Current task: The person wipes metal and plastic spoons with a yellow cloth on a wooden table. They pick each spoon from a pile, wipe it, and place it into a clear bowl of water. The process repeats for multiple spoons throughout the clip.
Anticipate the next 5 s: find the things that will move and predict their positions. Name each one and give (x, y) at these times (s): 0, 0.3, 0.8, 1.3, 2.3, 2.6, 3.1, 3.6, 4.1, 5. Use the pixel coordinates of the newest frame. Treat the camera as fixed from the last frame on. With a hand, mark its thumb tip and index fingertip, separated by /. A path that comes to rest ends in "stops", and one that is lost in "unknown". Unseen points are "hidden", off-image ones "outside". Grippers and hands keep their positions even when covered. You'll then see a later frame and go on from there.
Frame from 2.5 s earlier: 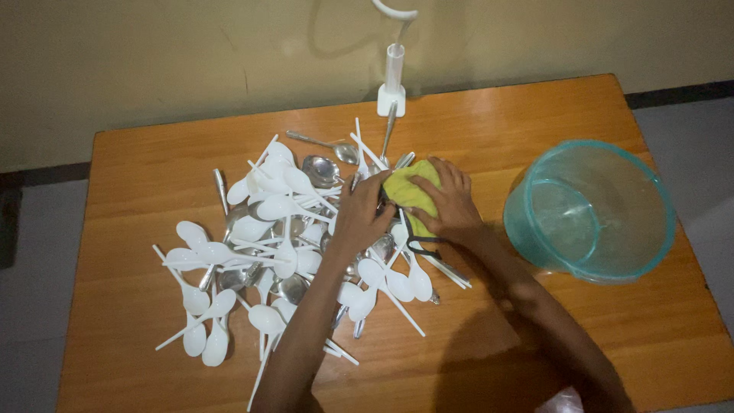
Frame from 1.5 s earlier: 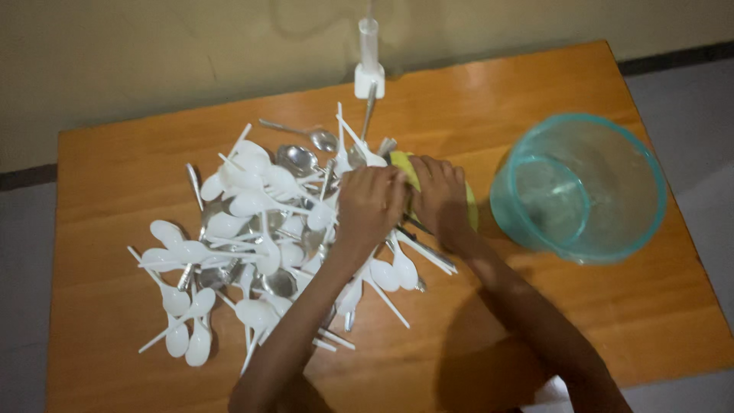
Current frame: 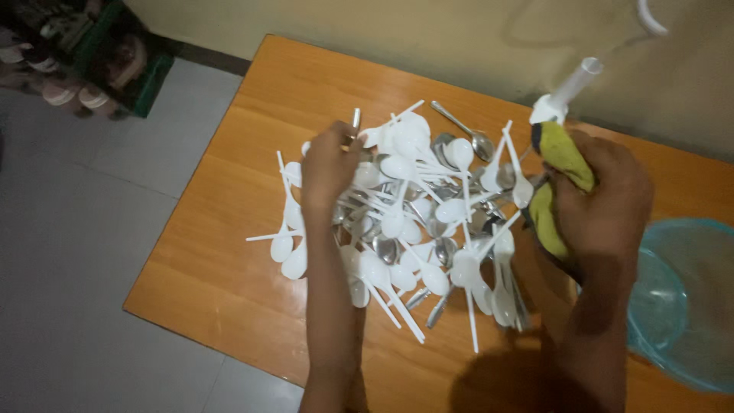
yellow cloth with dark trim: (559, 189) (545, 192) (515, 191) (519, 196) (558, 194) (550, 155) (584, 190) (621, 190) (647, 205) (633, 214)
metal spoon: hidden hidden (348, 132) (415, 160) (520, 170) (495, 147) (543, 160) (545, 177) (571, 173) (572, 172)
left hand: (364, 137)/(353, 136) (371, 151)/(366, 158) (334, 113)/(330, 106) (408, 103)/(408, 96) (573, 170)/(560, 152) (535, 122)/(529, 125) (582, 141)/(575, 152) (545, 157)/(551, 155) (574, 156)/(568, 139) (572, 182)/(585, 140)
right hand: (560, 173)/(567, 143) (553, 171)/(552, 144) (497, 172)/(503, 139) (512, 161)/(517, 131) (568, 190)/(599, 138) (568, 188)/(584, 139) (590, 177)/(588, 148) (617, 165)/(660, 120) (615, 199)/(648, 154) (608, 217)/(618, 169)

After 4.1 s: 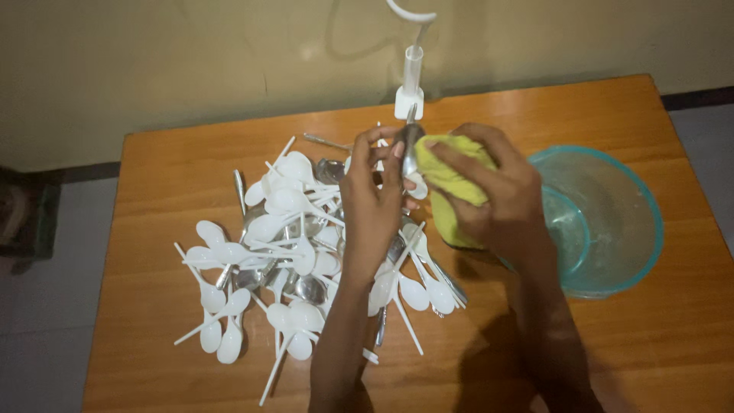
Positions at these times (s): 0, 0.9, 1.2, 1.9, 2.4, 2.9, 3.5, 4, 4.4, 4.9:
yellow cloth with dark trim: (455, 184) (459, 192) (439, 183) (448, 181) (469, 184) (459, 205) (464, 183) (458, 179) (479, 184) (464, 181)
metal spoon: (405, 172) (405, 171) (403, 167) (409, 180) (417, 188) (415, 187) (417, 172) (411, 166) (426, 187) (425, 161)
left hand: (397, 159)/(393, 144) (406, 181)/(404, 140) (400, 182)/(399, 146) (403, 197)/(406, 156) (421, 193)/(424, 178) (416, 192)/(418, 186) (418, 183)/(421, 164) (425, 182)/(426, 157) (429, 195)/(436, 181) (424, 173)/(432, 158)
right hand: (436, 185)/(432, 143) (447, 199)/(426, 160) (438, 197)/(417, 157) (449, 200)/(429, 157) (448, 182)/(453, 140) (439, 205)/(434, 163) (442, 186)/(441, 141) (441, 183)/(436, 135) (460, 183)/(453, 140) (459, 196)/(439, 140)

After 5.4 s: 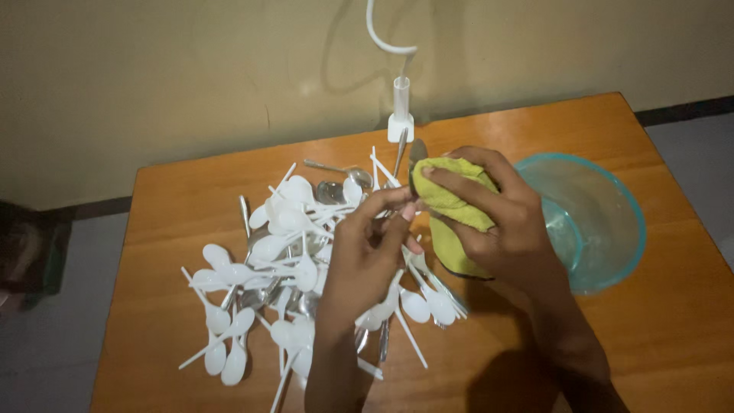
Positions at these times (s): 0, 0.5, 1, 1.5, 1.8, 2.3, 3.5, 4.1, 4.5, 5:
yellow cloth with dark trim: (455, 210) (455, 227) (469, 212) (448, 210) (461, 197) (443, 210) (432, 215) (431, 217) (436, 215) (453, 203)
metal spoon: (411, 198) (406, 226) (410, 211) (408, 206) (409, 212) (400, 209) (391, 210) (394, 205) (396, 205) (404, 208)
left hand: (413, 212)/(419, 194) (404, 234)/(412, 219) (408, 227)/(409, 211) (407, 224)/(410, 222) (409, 228)/(413, 228) (399, 228)/(408, 235) (387, 226)/(398, 234) (396, 221)/(398, 218) (396, 227)/(406, 220) (398, 236)/(406, 226)
right hand: (437, 217)/(429, 173) (434, 223)/(430, 181) (453, 210)/(451, 167) (442, 218)/(431, 177) (451, 207)/(443, 162) (434, 219)/(423, 180) (427, 225)/(410, 183) (424, 221)/(410, 181) (434, 226)/(414, 178) (441, 214)/(430, 167)

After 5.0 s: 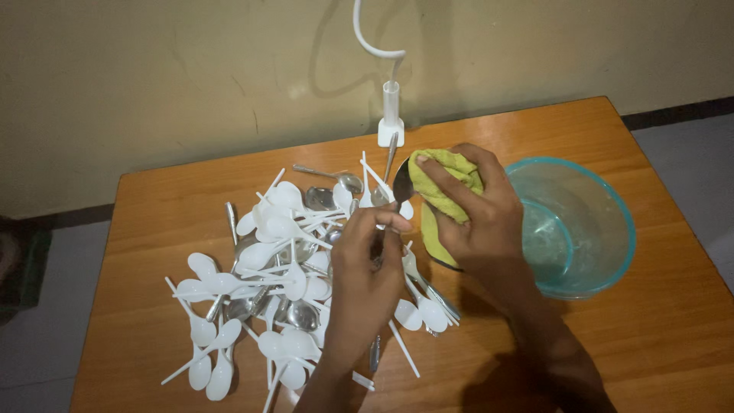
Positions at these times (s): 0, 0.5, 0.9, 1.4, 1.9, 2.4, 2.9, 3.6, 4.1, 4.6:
yellow cloth with dark trim: (445, 200) (426, 212) (424, 216) (450, 211) (447, 215) (467, 207) (448, 228) (717, 198) outside outside
metal spoon: (396, 206) (387, 201) (382, 198) (400, 201) (396, 199) (406, 217) (401, 211) (546, 203) (531, 203) (522, 226)
left hand: (391, 235)/(399, 225) (386, 225)/(396, 223) (387, 215)/(360, 188) (392, 205)/(408, 199) (404, 207)/(412, 202) (410, 225)/(414, 221) (399, 224)/(404, 206) (547, 213)/(552, 214) (548, 201)/(553, 202) (550, 205)/(559, 190)
right hand: (434, 211)/(420, 165) (426, 221)/(407, 175) (420, 223)/(402, 181) (431, 210)/(427, 163) (428, 213)/(419, 172) (443, 203)/(440, 157) (425, 230)/(414, 189) (682, 171)/(714, 129) outside outside

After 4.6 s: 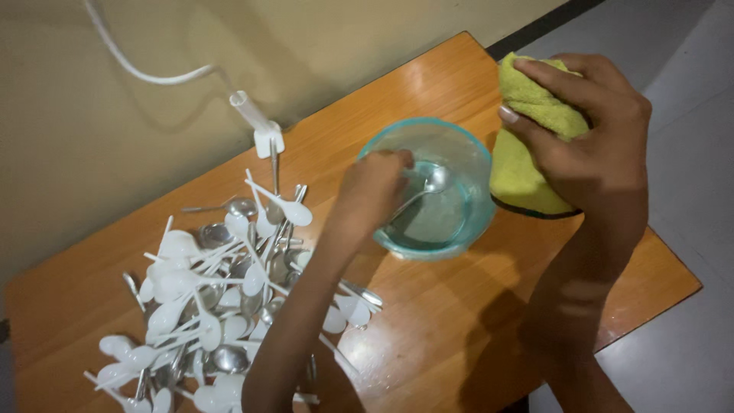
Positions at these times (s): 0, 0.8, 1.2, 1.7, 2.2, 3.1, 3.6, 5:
yellow cloth with dark trim: (537, 135) (141, 341) (177, 285) (185, 275) (172, 303) (275, 238) (246, 242) (252, 260)
metal spoon: hidden hidden hidden (134, 336) (158, 325) (251, 256) (206, 261) (195, 278)
left hand: (404, 183)/(407, 166) (99, 366)/(85, 363) (154, 334)/(147, 342) (111, 343)/(120, 343) (91, 304)/(99, 295) (256, 251)/(259, 218) (206, 266)/(224, 258) (189, 279)/(212, 268)
right hand: (507, 113)/(524, 60) (118, 351)/(76, 320) (156, 286)/(131, 257) (166, 272)/(139, 244) (149, 306)/(116, 272) (256, 238)/(225, 204) (248, 247)/(201, 224) (245, 268)/(203, 240)

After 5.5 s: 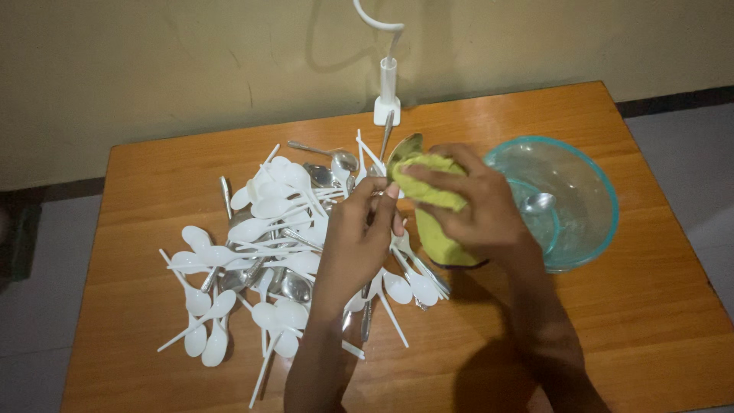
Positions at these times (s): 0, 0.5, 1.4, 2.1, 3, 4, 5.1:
yellow cloth with dark trim: (438, 204) (444, 179) (440, 186) (458, 177) (452, 198) (456, 212) (453, 209)
metal spoon: (390, 187) (398, 194) (382, 179) (411, 192) (403, 201) (398, 212) (395, 210)
left hand: (397, 188)/(403, 193) (401, 195)/(406, 189) (385, 182)/(394, 185) (413, 199)/(408, 196) (398, 210)/(398, 205) (393, 223)/(391, 218) (394, 219)/(390, 212)
right hand: (426, 201)/(410, 162) (439, 188)/(418, 145) (438, 192)/(415, 158) (437, 178)/(429, 136) (430, 205)/(420, 163) (422, 217)/(414, 178) (415, 209)/(413, 170)

